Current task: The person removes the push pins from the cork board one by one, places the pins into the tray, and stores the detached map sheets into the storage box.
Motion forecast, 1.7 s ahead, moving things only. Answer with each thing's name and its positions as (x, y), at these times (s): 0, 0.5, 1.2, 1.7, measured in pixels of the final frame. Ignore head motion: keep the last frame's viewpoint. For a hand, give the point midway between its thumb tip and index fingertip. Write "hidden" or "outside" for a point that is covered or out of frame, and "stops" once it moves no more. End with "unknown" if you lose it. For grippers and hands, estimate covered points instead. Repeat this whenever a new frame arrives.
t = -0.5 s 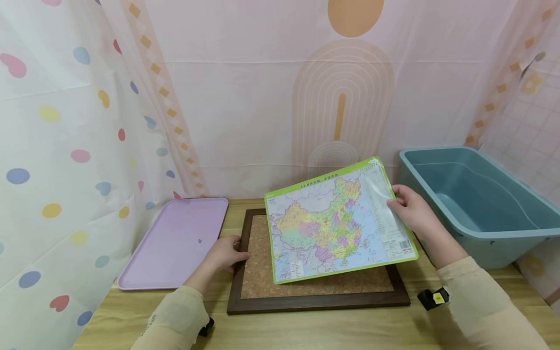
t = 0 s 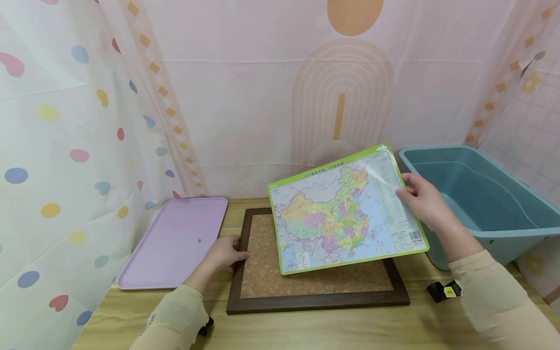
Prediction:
green-bordered map sheet: (344, 213) (345, 209) (346, 205) (348, 202)
left hand: (232, 244) (222, 257) (208, 283) (197, 299)

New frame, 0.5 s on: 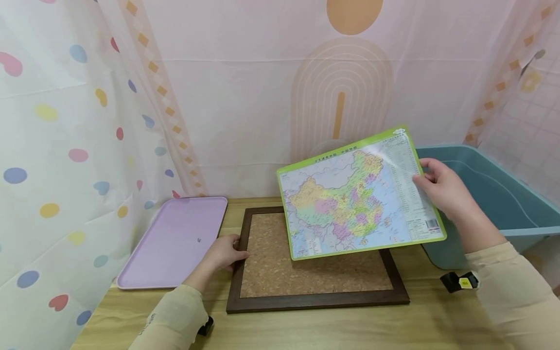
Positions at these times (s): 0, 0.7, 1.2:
left hand: (232, 244) (219, 268) (210, 283)

